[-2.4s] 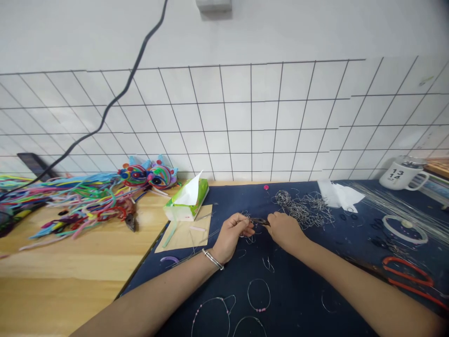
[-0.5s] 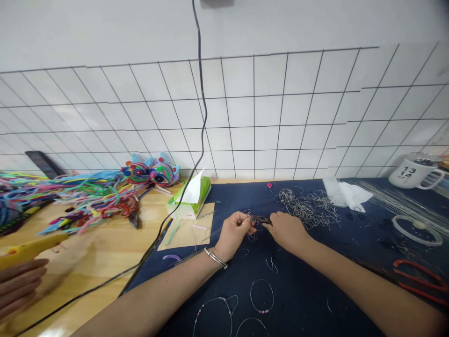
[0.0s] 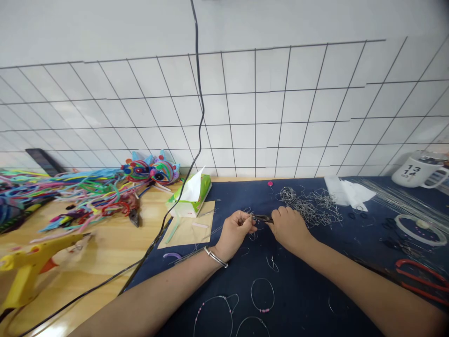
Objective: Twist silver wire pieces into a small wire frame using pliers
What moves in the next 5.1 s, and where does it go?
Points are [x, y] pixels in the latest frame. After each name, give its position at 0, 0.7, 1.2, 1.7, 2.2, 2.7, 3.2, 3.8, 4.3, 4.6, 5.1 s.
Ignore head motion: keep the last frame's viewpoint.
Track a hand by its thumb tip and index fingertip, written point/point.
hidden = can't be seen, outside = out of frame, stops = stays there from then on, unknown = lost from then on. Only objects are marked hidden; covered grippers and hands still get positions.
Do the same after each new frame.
small needle-nose pliers: [265, 218] [265, 219] [266, 220] [266, 221] [270, 218] [269, 220] [261, 241] [260, 245] [263, 244] [276, 227] [287, 235]
small bent silver wire piece: [246, 250] [246, 250] [246, 250] [246, 250] [246, 250] [246, 250] [246, 250] [246, 250] [249, 249] [264, 232] [269, 235]
left hand: [252, 218]/[252, 222] [252, 218]/[252, 222] [253, 219]/[253, 222] [254, 220]/[255, 221] [252, 218]/[253, 221] [247, 212]/[248, 213] [242, 210]/[243, 211] [244, 212]/[246, 214] [243, 213]/[245, 214] [244, 213]/[247, 215] [249, 216]/[250, 220]
right hand: [270, 221]/[277, 220] [269, 223]/[277, 221] [271, 223]/[278, 223] [272, 223]/[279, 222] [267, 220]/[274, 225] [268, 224]/[270, 226] [271, 239]/[272, 238] [270, 243]/[271, 243] [278, 237]/[277, 239] [291, 220]/[290, 223] [289, 239]/[301, 239]

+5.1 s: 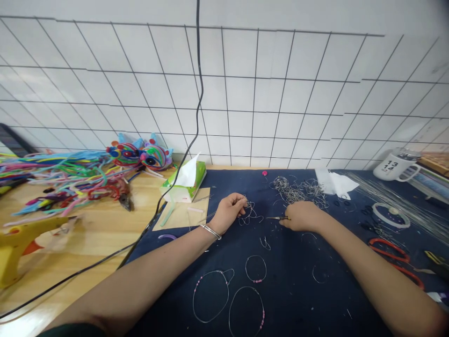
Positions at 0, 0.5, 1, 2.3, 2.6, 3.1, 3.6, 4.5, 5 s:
small needle-nose pliers: [279, 218] [274, 219] [272, 218] [265, 198] [263, 198] [265, 201] [265, 206] stops
looped silver wire frame: [249, 213] [251, 216] [251, 216] [254, 216] [253, 215] [251, 217] [249, 222] [251, 218] [252, 217]
left hand: [246, 200]/[246, 204] [249, 204]/[250, 206] [249, 204]/[249, 206] [252, 203]/[250, 204] [252, 202]/[249, 204] [253, 203]/[250, 205] [255, 210]/[252, 209] [251, 204]/[251, 204] [249, 202]/[250, 205]
right hand: [281, 221]/[292, 222] [277, 224]/[294, 231] [274, 223]/[289, 226] [271, 200]/[278, 199] [271, 200]/[277, 201] [271, 202]/[277, 202] [266, 209]/[273, 209] [264, 208]/[273, 210] [268, 206]/[274, 207]

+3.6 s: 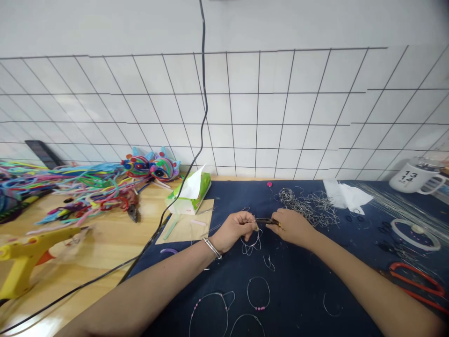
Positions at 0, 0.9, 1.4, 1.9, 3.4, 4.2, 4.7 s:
left hand: [257, 226]/[255, 225] [253, 219]/[254, 220] [251, 218]/[252, 220] [250, 217]/[251, 220] [252, 226]/[254, 227] stops
right hand: [269, 225]/[277, 225] [268, 224]/[277, 225] [271, 222]/[278, 222] [268, 224]/[276, 225] [268, 224]/[276, 226] [270, 225]/[276, 225] [277, 220]/[277, 217]

